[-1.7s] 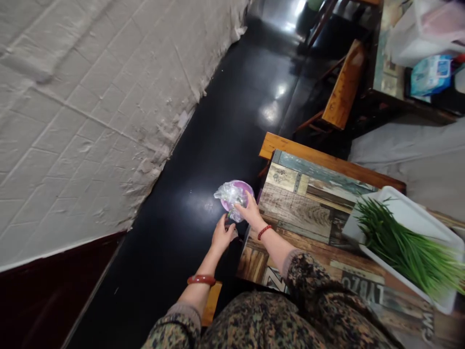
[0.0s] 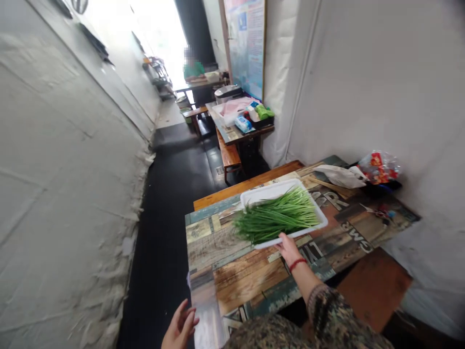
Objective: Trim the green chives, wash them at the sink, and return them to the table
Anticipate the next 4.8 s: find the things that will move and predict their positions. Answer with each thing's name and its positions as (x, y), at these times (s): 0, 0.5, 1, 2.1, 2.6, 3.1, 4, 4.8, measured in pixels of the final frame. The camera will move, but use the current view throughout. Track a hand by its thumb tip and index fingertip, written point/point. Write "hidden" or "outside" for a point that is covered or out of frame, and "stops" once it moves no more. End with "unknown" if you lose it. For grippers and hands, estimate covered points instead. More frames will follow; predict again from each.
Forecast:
white plastic tray: (283, 212) (147, 320) outside (47, 169) (105, 125) (111, 115) (132, 90) (140, 80)
bunch of green chives: (278, 216) (149, 321) outside (55, 166) (109, 126) (113, 115) (135, 91) (142, 81)
left hand: (192, 306)/(188, 297) (133, 307)/(129, 293) outside (36, 165)/(52, 173) (99, 126)/(103, 132) (99, 111)/(100, 115) (124, 88)/(125, 92) (139, 81)/(139, 84)
right hand: (277, 232)/(281, 235) (189, 305)/(190, 304) (103, 308)/(105, 312) (95, 153)/(103, 157) (122, 119)/(127, 124) (123, 111)/(126, 114) (139, 88)/(141, 92) (146, 80)/(148, 83)

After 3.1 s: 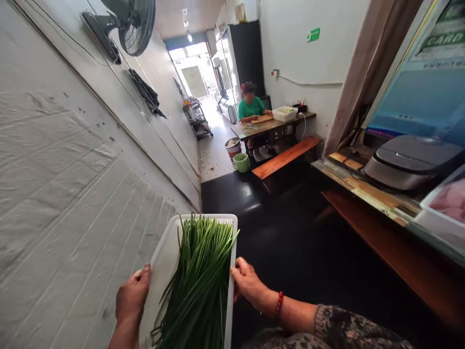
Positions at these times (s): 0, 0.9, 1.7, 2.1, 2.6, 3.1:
white plastic tray: (192, 286) (196, 152) (195, 129) (195, 122) (195, 113) (195, 105)
bunch of green chives: (198, 283) (199, 152) (197, 130) (196, 122) (196, 113) (196, 106)
left hand: (151, 262)/(153, 269) (181, 147)/(180, 152) (190, 126)/(190, 130) (189, 120)/(188, 123) (193, 109)/(194, 112) (192, 103)/(192, 106)
right hand: (227, 263)/(233, 267) (208, 145)/(209, 151) (204, 124)/(205, 128) (201, 118)/(202, 120) (199, 110)/(200, 113) (199, 105)/(200, 108)

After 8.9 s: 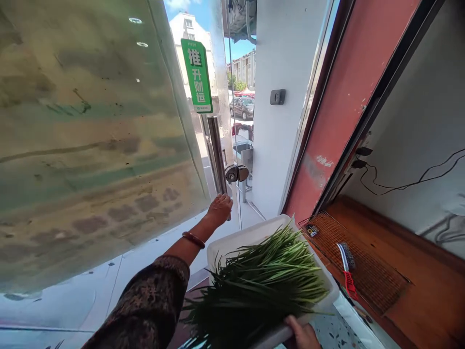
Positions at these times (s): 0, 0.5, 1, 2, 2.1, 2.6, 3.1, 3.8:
white plastic tray: hidden hidden (248, 248) (221, 250) (221, 249) (215, 243) (210, 237) (212, 214)
bunch of green chives: hidden hidden (240, 248) (216, 251) (216, 251) (212, 245) (208, 239) (210, 216)
glass door with poster and steel handle: (102, 165) (102, 165) (159, 153) (168, 160) (170, 160) (169, 167) (166, 167) (163, 158)
left hand: (229, 209)/(234, 205) (227, 194)/(229, 197) (226, 189)/(226, 193) (224, 173)/(227, 174) (225, 171)/(227, 173) (227, 171)/(229, 174) (224, 167)/(225, 170) (218, 165)/(217, 167)

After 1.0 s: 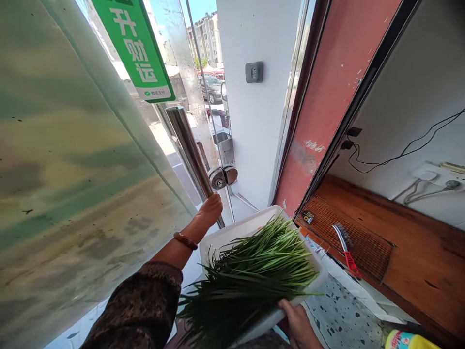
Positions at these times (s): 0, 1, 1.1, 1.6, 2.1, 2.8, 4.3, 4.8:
white plastic tray: (260, 273) (226, 283) (225, 282) (217, 277) (208, 272) (204, 237) (197, 182) (204, 162)
bunch of green chives: (251, 276) (221, 287) (220, 287) (213, 281) (206, 275) (201, 241) (195, 186) (201, 164)
glass door with poster and steel handle: (91, 184) (109, 187) (112, 187) (108, 199) (103, 201) (103, 184) (151, 199) (151, 199)
left hand: (215, 204)/(216, 209) (210, 184)/(213, 184) (210, 182)/(213, 183) (213, 182)/(216, 185) (207, 176)/(209, 178) (197, 172)/(197, 175) unknown
right hand: (277, 302)/(278, 302) (249, 309)/(248, 310) unknown

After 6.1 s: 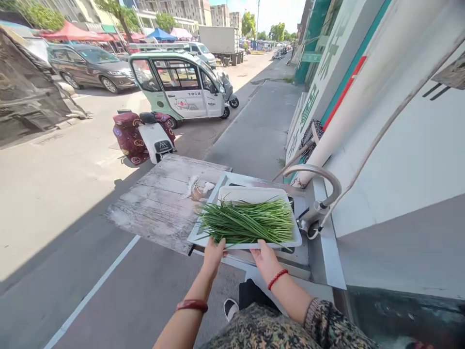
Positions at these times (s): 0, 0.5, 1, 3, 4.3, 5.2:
white plastic tray: (256, 217) (254, 218) (253, 220) (245, 216) (256, 219) (256, 219)
bunch of green chives: (248, 222) (244, 222) (246, 221) (248, 213) (260, 218) (257, 219)
right hand: (257, 240)/(260, 240) (252, 236)/(249, 235) (259, 229)/(257, 230) (256, 184)/(250, 181) (255, 198)/(253, 199) (278, 209)/(278, 205)

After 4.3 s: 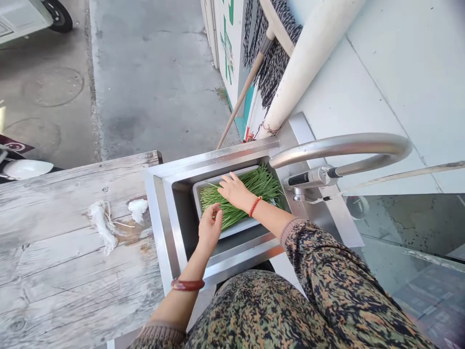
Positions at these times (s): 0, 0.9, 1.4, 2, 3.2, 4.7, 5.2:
left hand: (222, 210)/(221, 205) (218, 220)/(218, 210) (206, 225)/(206, 216) (215, 221)/(213, 214) (214, 220)/(213, 216) (233, 176)/(243, 182) (230, 184)/(241, 180)
right hand: (223, 192)/(221, 193) (265, 196)/(260, 188) (268, 201)/(266, 198) (267, 196)/(268, 199) (255, 187)/(249, 187) (235, 179)/(236, 190) (235, 200)/(230, 189)

